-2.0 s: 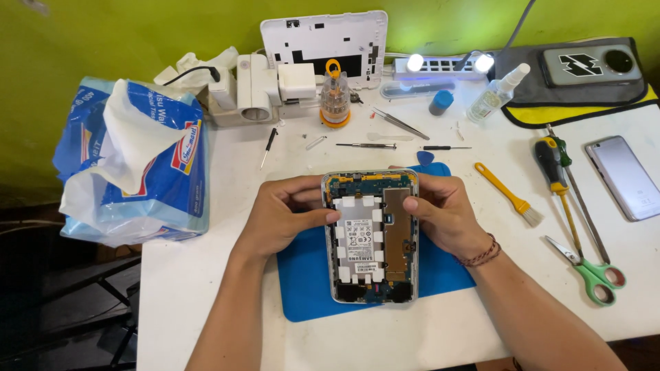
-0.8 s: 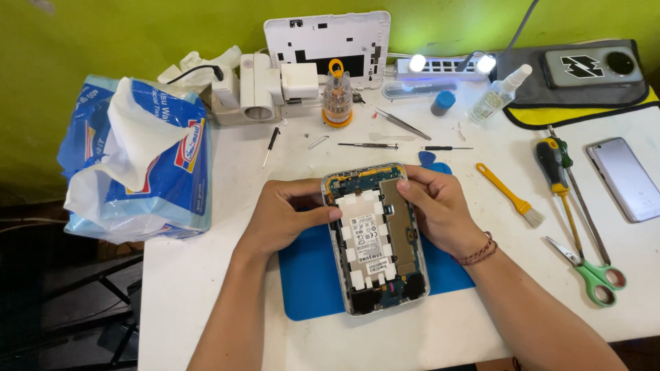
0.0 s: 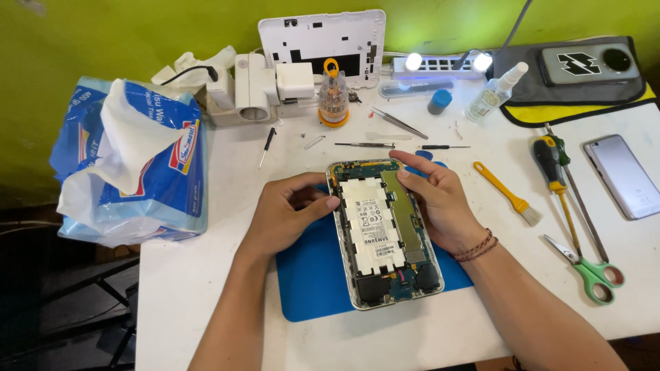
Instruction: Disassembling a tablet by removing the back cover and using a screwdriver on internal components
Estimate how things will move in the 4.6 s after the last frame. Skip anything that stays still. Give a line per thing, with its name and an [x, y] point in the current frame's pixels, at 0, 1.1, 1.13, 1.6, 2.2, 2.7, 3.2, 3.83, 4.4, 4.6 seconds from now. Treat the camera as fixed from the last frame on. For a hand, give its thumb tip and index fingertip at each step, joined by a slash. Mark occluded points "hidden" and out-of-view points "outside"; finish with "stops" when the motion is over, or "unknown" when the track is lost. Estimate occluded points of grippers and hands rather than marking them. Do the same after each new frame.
opened tablet with exposed battery: [383, 232] [357, 195] [357, 195] [352, 185] [353, 186] [352, 184] [351, 171] stops
left hand: [341, 201]/[339, 179] [322, 177]/[326, 164] [326, 179]/[328, 166] [328, 181]/[325, 167] [331, 182]/[328, 166] [329, 181]/[326, 161] [334, 189]/[320, 143] [335, 192]/[321, 149] [345, 205]/[330, 150] [343, 204]/[328, 150]
right hand: [397, 173]/[389, 153] [390, 205]/[383, 147] [391, 204]/[384, 148] [373, 238]/[395, 143] [369, 240]/[396, 143] [371, 241]/[392, 148] [357, 244]/[399, 139] [384, 216]/[392, 143] [388, 208]/[391, 145] [385, 206]/[389, 142]

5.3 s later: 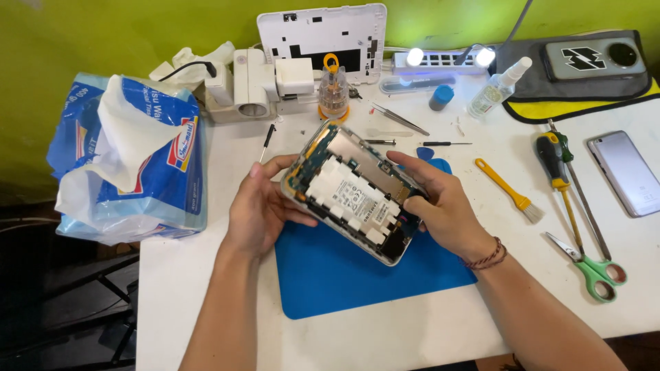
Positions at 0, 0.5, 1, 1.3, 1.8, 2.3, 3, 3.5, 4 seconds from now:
opened tablet with exposed battery: [355, 193] [368, 207] [368, 215] [357, 224] [357, 226] [360, 230] stops
left hand: [252, 164]/[304, 159] [280, 173]/[316, 204] [330, 191]/[334, 181] [329, 187]/[328, 184] [306, 174]/[324, 194] [308, 182]/[329, 196] [312, 181]/[327, 198] [334, 193]/[333, 193] [334, 195]/[331, 195]
right hand: [403, 201]/[389, 152] [413, 169]/[416, 145] [400, 175]/[410, 155] [392, 193]/[392, 174] [384, 192]/[388, 175] [385, 193]/[397, 172] [382, 195]/[396, 173] [370, 197]/[368, 194] [377, 195]/[381, 200]

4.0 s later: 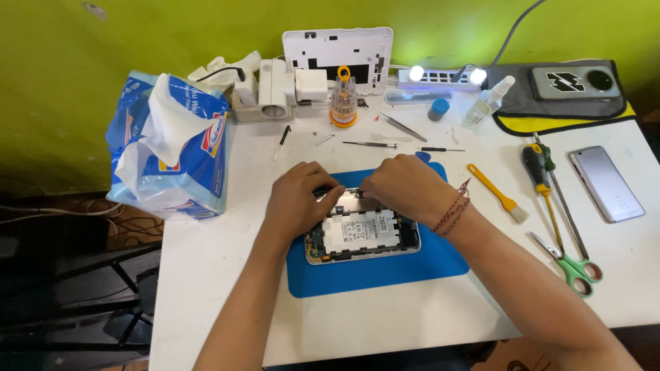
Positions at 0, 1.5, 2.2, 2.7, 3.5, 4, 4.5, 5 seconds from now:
left hand: [341, 189]/[338, 188] [340, 188]/[339, 189] [336, 183]/[334, 187] [336, 182]/[334, 186] [340, 183]/[338, 187] [365, 215]/[355, 186] [362, 205]/[353, 190] [365, 201]/[361, 188]
right hand: [379, 190]/[383, 195] [370, 179]/[370, 175] [336, 210]/[341, 209] [339, 216]/[344, 213] [408, 189]/[409, 182] [390, 185]/[393, 180] [391, 186]/[393, 182] [382, 184]/[387, 183]

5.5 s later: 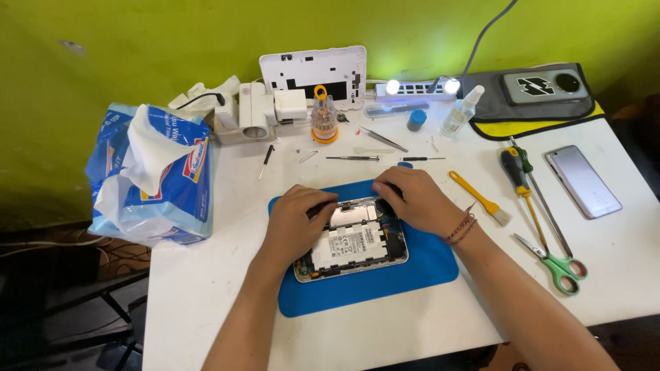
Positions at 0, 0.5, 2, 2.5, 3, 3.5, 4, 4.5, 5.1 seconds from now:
silver precision screwdriver: [354, 158] [354, 158] [354, 158] [354, 158] [348, 159] [355, 152] [353, 152] [348, 159] [337, 177]
left hand: [333, 205]/[338, 197] [331, 205]/[337, 197] [326, 196]/[333, 193] [325, 196]/[331, 191] [301, 189]/[310, 174] [278, 180]/[283, 167] [285, 182]/[291, 172] [281, 188]/[288, 170] [289, 190]/[299, 174]
right hand: [378, 183]/[374, 186] [378, 212]/[377, 207] [397, 184]/[387, 181] [408, 173]/[403, 166] [366, 168]/[360, 160] [367, 159]/[364, 153] [368, 151]/[366, 162] [367, 138]/[362, 149] [336, 167]/[335, 168]

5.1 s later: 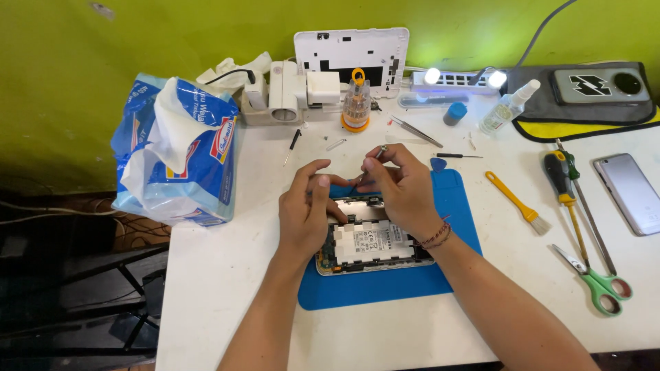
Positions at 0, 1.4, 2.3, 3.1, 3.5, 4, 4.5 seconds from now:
silver precision screwdriver: [368, 169] [362, 182] [354, 183] stops
left hand: [320, 179]/[330, 163] [341, 197]/[343, 182] [343, 194]/[344, 180] [343, 195]/[344, 180] [342, 195]/[344, 181] [343, 194]/[346, 180] [338, 196]/[348, 188]
right hand: [370, 158]/[368, 159] [355, 184]/[366, 184] [350, 187]/[355, 170] [354, 185]/[353, 174] [354, 184]/[355, 176] [360, 181]/[353, 167] [353, 184]/[351, 170]

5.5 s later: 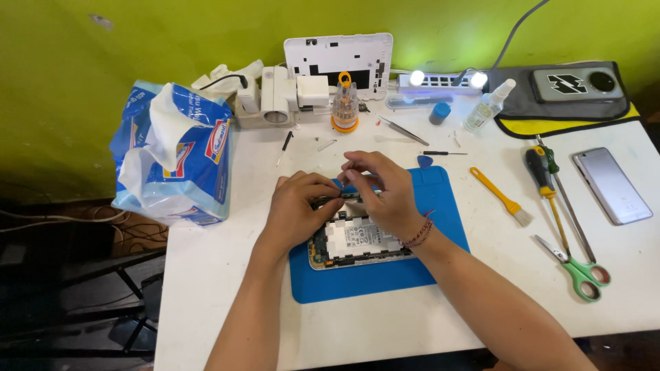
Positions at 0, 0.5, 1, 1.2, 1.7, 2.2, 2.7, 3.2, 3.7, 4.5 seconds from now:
silver precision screwdriver: [345, 177] [371, 154] [369, 156] [363, 161] [344, 179] [338, 188] [332, 193] [327, 198] [329, 194] [328, 188]
left hand: [340, 201]/[342, 196] [331, 180]/[334, 177] [329, 184]/[335, 177] [316, 175]/[326, 166] [326, 182]/[330, 175] stops
right hand: [352, 170]/[347, 154] [379, 146]/[383, 128] [375, 146]/[379, 129] [371, 149]/[375, 130] [346, 176]/[350, 159] [339, 193]/[342, 176] [335, 198]/[335, 189] [330, 205]/[325, 202] [336, 195]/[329, 190] [337, 195]/[329, 184]

